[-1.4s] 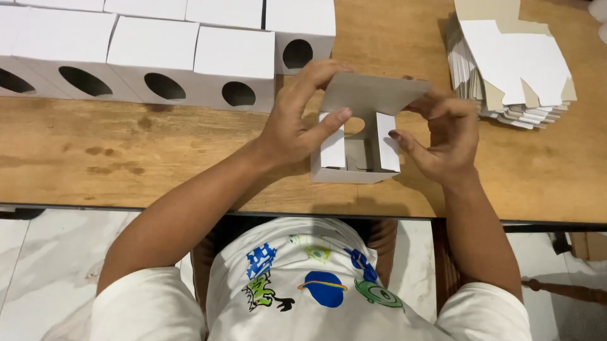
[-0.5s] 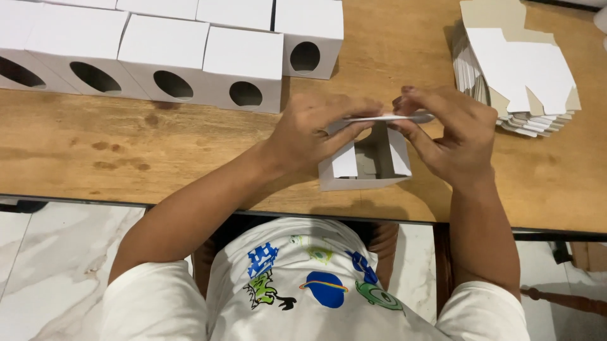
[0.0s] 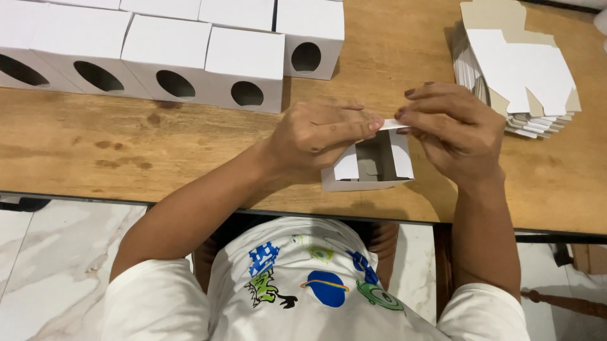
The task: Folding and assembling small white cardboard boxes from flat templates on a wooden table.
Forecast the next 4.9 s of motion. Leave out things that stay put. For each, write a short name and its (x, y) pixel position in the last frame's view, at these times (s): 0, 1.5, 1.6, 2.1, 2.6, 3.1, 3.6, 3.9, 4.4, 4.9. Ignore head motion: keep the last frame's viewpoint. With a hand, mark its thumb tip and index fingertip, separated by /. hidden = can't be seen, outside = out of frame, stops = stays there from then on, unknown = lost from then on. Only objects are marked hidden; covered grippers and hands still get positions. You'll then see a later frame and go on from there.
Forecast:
white cardboard box with oval window: (368, 156) (384, 142) (382, 142) (387, 119) (385, 113) (386, 108) (378, 117) (377, 126) (371, 125) (370, 125)
left hand: (365, 129)/(378, 129) (368, 137)/(372, 123) (371, 145)/(372, 127) (380, 156)/(390, 125) (380, 150)/(381, 128) (381, 142)/(390, 136) (353, 83)/(362, 96) (367, 127)/(374, 90) (373, 131)/(369, 96) (372, 139)/(370, 96)
right hand: (406, 116)/(402, 118) (399, 146)/(398, 113) (396, 140)/(397, 115) (404, 143)/(409, 123) (392, 149)/(398, 121) (411, 132)/(407, 121) (394, 154)/(392, 117) (399, 147)/(386, 118) (419, 130)/(383, 122) (412, 139)/(379, 127)

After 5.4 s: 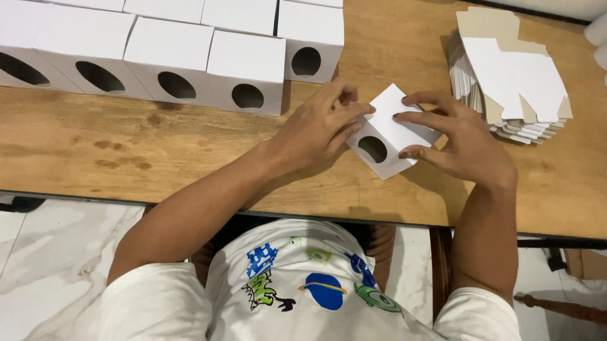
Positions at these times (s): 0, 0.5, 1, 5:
white cardboard box with oval window: (392, 133) (380, 114) (330, 98) (169, 62)
white cardboard box with oval window: (247, 72) (247, 72) (247, 72) (74, 51)
white cardboard box with oval window: (171, 61) (171, 61) (171, 61) outside
white cardboard box with oval window: (89, 51) (89, 51) (89, 51) outside
left hand: (360, 127)/(370, 111) (355, 130)/(363, 119) (217, 108)/(199, 102) unknown
right hand: (403, 153)/(396, 119) (405, 139)/(384, 118) (355, 117)/(339, 95) (191, 76)/(166, 54)

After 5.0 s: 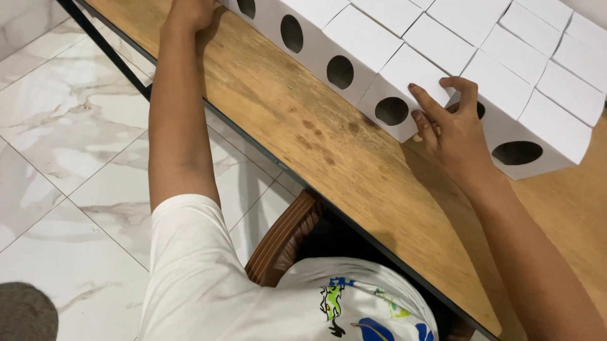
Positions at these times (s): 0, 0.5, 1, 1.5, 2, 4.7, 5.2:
white cardboard box with oval window: (408, 93) (399, 84) (405, 84) (411, 70) (406, 74) outside outside
white cardboard box with oval window: (358, 53) (352, 48) (353, 45) (354, 43) (352, 49) outside outside
white cardboard box with oval window: (308, 19) (303, 15) (304, 1) outside (301, 3) outside outside
white cardboard box with oval window: (256, 8) (250, 6) outside outside outside outside outside
right hand: (416, 113)/(411, 87) (413, 106)/(405, 87) (413, 123)/(413, 92) (417, 133)/(418, 103) (416, 138)/(417, 111) (319, 53)/(306, 20) (317, 49)/(305, 19)

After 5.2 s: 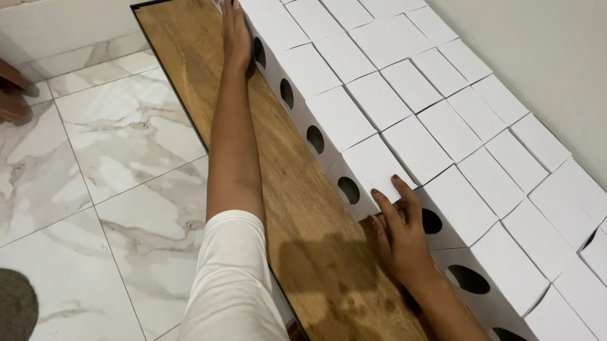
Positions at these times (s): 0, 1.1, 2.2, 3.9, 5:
white cardboard box with oval window: (370, 175) (374, 179) (425, 249) stops
white cardboard box with oval window: (336, 123) (332, 122) (448, 293) stops
white cardboard box with oval window: (305, 78) (307, 79) (549, 269) hidden hidden
white cardboard box with oval window: (277, 36) (281, 40) (544, 250) hidden hidden
white cardboard box with oval window: (251, 8) (257, 1) (542, 235) hidden hidden
white cardboard box with oval window: hidden outside (539, 222) hidden hidden
left hand: (233, 4)/outside (244, 19)/(232, 11) outside outside outside
right hand: (377, 215)/(374, 193) (375, 214)/(382, 195) outside outside outside

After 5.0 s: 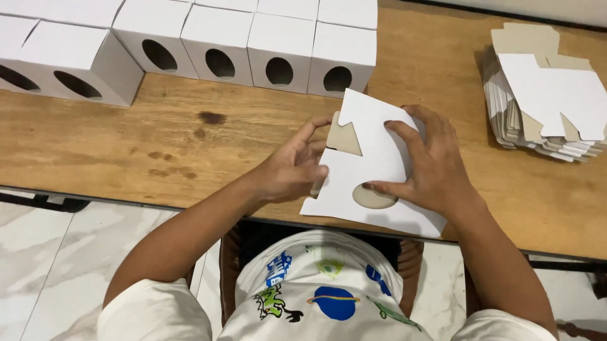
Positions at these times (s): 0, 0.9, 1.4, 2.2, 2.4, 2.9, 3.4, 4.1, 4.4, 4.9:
white cardboard box template: (377, 166) (376, 163) (377, 166) (371, 171) (366, 166) (356, 162) (354, 164) (358, 168) (358, 168) (376, 147)
left hand: (319, 183)/(338, 121) (336, 168)/(340, 132) (315, 169)/(326, 160) (352, 174)/(352, 170) (351, 173)/(349, 169) (345, 170)/(347, 168) (348, 175)/(348, 171) (352, 182)/(347, 186) (353, 184)/(348, 187) (321, 161)/(311, 118)
right hand: (368, 186)/(392, 125) (382, 182)/(401, 125) (371, 180)/(382, 134) (369, 184)/(376, 159) (383, 174)/(386, 162) (378, 163)/(380, 162) (375, 164)/(377, 169) (369, 177)/(368, 184) (364, 184)/(364, 189) (380, 173)/(376, 182)

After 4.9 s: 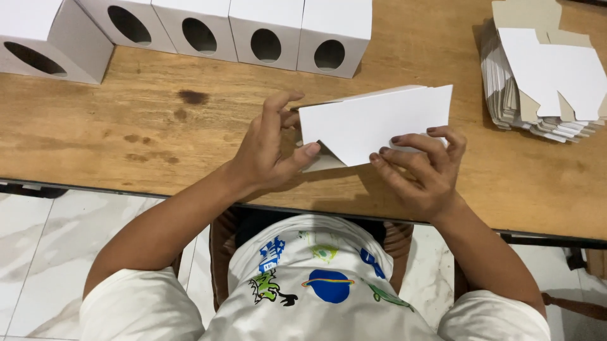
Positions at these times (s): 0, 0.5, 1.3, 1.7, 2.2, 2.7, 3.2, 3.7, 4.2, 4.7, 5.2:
white cardboard box template: (374, 128) (361, 144) (351, 135) (350, 132) (349, 128) (344, 125) (344, 124) (376, 122) (356, 135) (362, 141) (363, 137)
left hand: (314, 143)/(303, 96) (328, 157)/(333, 125) (340, 166)/(349, 147) (343, 167)/(349, 155) (346, 168)/(349, 156) (342, 165)/(344, 154) (341, 165)/(343, 154) (344, 194)/(354, 153) (336, 162)/(342, 139) (346, 169)/(351, 160) (346, 172)/(352, 169)
right hand: (377, 156)/(373, 165) (373, 174)/(373, 167) (364, 161)/(364, 158) (366, 159)/(367, 158) (366, 154)/(366, 157) (383, 152)/(387, 133) (382, 152)/(382, 149) (410, 140)/(426, 117) (389, 154)/(387, 128) (371, 156)/(374, 152) (364, 158)/(363, 163)

